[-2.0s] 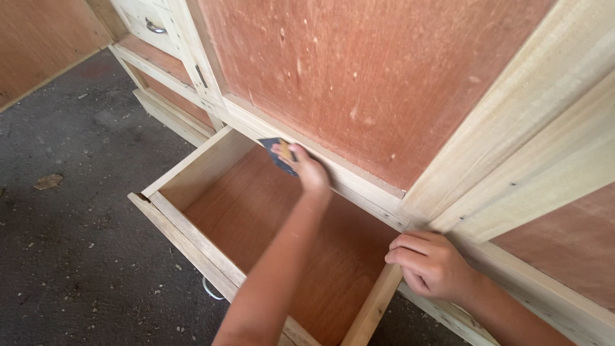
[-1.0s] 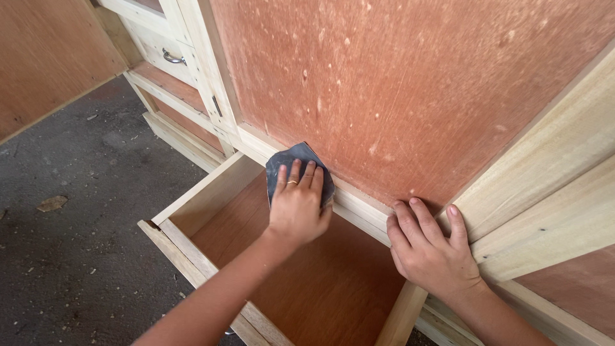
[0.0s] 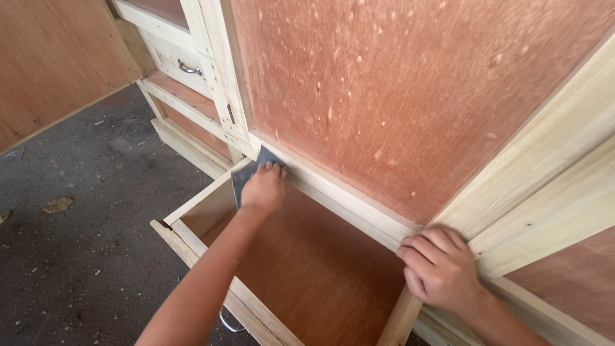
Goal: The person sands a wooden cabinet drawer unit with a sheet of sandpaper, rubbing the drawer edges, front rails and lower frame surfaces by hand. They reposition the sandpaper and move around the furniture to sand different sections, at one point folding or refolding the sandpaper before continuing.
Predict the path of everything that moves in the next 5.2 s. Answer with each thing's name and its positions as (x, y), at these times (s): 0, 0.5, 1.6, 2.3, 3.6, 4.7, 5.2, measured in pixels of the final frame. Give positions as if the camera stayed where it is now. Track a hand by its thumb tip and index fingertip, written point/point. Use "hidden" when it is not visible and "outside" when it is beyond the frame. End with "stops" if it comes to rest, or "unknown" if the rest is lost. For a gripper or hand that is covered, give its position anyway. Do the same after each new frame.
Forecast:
folded black sandpaper with yellow backing: (254, 174) (338, 210) (351, 221) (297, 179) (274, 167) (327, 197) (386, 240)
left hand: (282, 171)/(280, 165) (293, 195)/(318, 206) (278, 178)/(283, 167) (260, 160)/(265, 147) (245, 153)/(250, 140) (314, 223)/(312, 186) (353, 254)/(356, 251)
right hand: (410, 249)/(399, 251) (346, 250)/(327, 235) (383, 217)/(369, 198) (326, 179)/(318, 167) (295, 187)/(275, 142) (356, 210)/(334, 180) (410, 257)/(377, 223)

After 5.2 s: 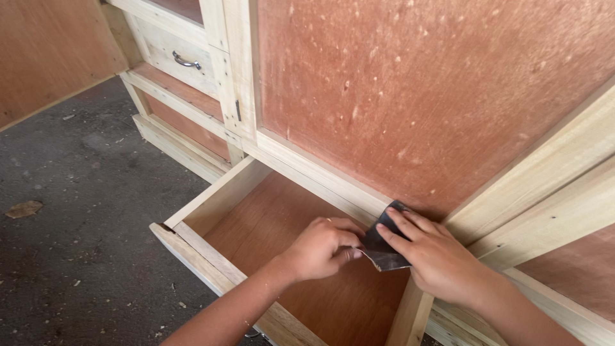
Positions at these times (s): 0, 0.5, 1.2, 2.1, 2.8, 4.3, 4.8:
folded black sandpaper with yellow backing: (389, 238) (365, 216) (337, 194) (281, 152) (306, 179) (400, 196) (396, 194)
wooden drawer with metal handle: (283, 255) (283, 255) (283, 255) (283, 255) (283, 255) (314, 240) (323, 223)
left hand: (359, 253)/(360, 250) (320, 233)/(332, 217) (277, 207)/(282, 196) (270, 199)/(271, 182) (276, 201)/(276, 188) (349, 281)/(362, 258) (375, 240)/(396, 226)
right hand: (412, 253)/(379, 222) (376, 232)/(349, 207) (348, 209)/(324, 187) (289, 171)/(270, 148) (316, 195)/(294, 174) (414, 214)/(404, 193) (407, 209)/(398, 193)

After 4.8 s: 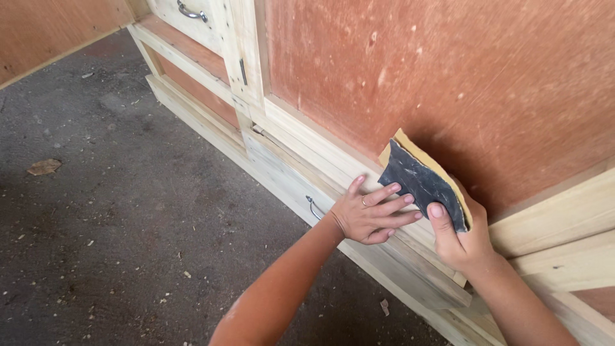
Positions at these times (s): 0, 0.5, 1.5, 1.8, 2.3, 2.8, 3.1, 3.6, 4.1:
folded black sandpaper with yellow backing: (424, 181) (486, 199) (387, 268) (385, 260) (400, 273) (317, 216) (362, 265) (386, 295) (324, 244)
left hand: (394, 227)/(419, 215) (394, 231)/(425, 231) (366, 207)/(385, 190) (286, 192)/(305, 167) (266, 187)/(275, 151) (249, 206)/(253, 171) (262, 222)/(270, 189) (281, 238)/(293, 208) (288, 245)/(300, 216)
right hand: (435, 199)/(427, 179) (492, 223)/(494, 205) (412, 307)/(397, 256) (398, 275)/(380, 247) (420, 291)/(397, 263) (341, 233)/(322, 203) (387, 275)/(363, 244) (400, 314)/(390, 275) (341, 268)/(328, 234)

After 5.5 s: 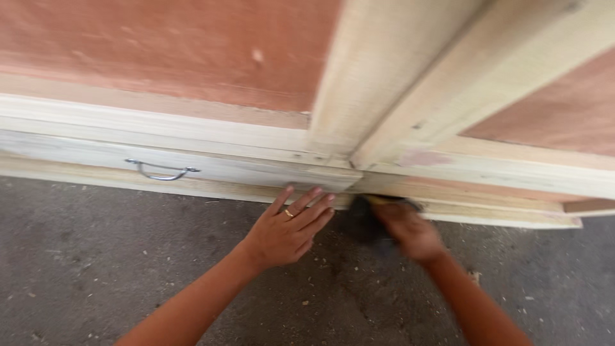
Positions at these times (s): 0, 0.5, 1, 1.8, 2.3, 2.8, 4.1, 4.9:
folded black sandpaper with yellow backing: (380, 221) (356, 198) (468, 219) (435, 219) stops
left hand: (311, 234)/(330, 209) (364, 230)/(381, 217) (372, 205)/(373, 195) (379, 197)/(375, 198) (377, 194)/(375, 193) (370, 196)/(369, 198) (381, 193)/(374, 195) (371, 191)/(363, 195)
right hand: (388, 226)/(381, 202) (353, 211)/(351, 204) (466, 225)/(470, 208) (429, 225)/(434, 205) (430, 224)/(435, 205) (426, 224)/(434, 204) stops

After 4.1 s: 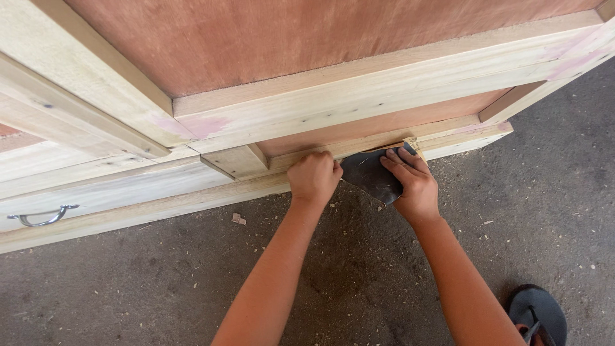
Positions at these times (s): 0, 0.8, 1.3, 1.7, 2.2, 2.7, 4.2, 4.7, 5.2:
folded black sandpaper with yellow backing: (375, 171) (373, 172) (372, 174) (372, 173) (338, 214) (333, 231) stops
left hand: (333, 164)/(327, 169) (323, 166)/(317, 172) (322, 168)/(320, 168) (319, 163)/(322, 163) (298, 179)/(294, 182) (320, 175)/(316, 152) (327, 165)/(321, 152) (326, 159)/(324, 157) (334, 164)/(329, 164)
right hand: (385, 178)/(383, 158) (383, 180)/(382, 158) (383, 181)/(383, 159) (380, 181)/(382, 159) (353, 238)/(332, 208) (335, 176)/(336, 162) (345, 158)/(345, 145) (346, 163)/(355, 155) (347, 162)/(361, 166)

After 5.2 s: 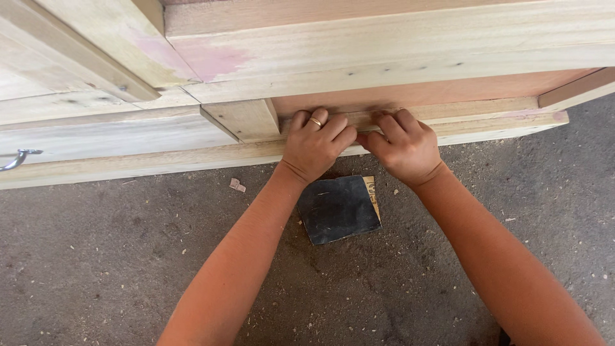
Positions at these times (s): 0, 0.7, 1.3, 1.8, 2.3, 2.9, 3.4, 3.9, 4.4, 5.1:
folded black sandpaper with yellow backing: (339, 209) (345, 203) (359, 185) (362, 157) (353, 140) (407, 134) (352, 136) (337, 140) (341, 138) (360, 136)
left hand: (349, 134)/(344, 133) (329, 181)/(330, 165) (345, 182)/(342, 158) (370, 204)/(369, 172) (283, 122)/(296, 97) (280, 120)/(291, 96) (282, 117)/(289, 96) (285, 117)/(296, 92) (289, 117)/(296, 92) (283, 118)/(295, 95)
right hand: (363, 134)/(379, 140) (384, 159)/(384, 153) (380, 173)/(409, 132) (338, 181)/(371, 130) (326, 157)/(302, 117) (371, 143)/(364, 132) (343, 140)/(347, 135) (317, 156)/(306, 138) (339, 143)/(337, 135) (344, 156)/(335, 136)

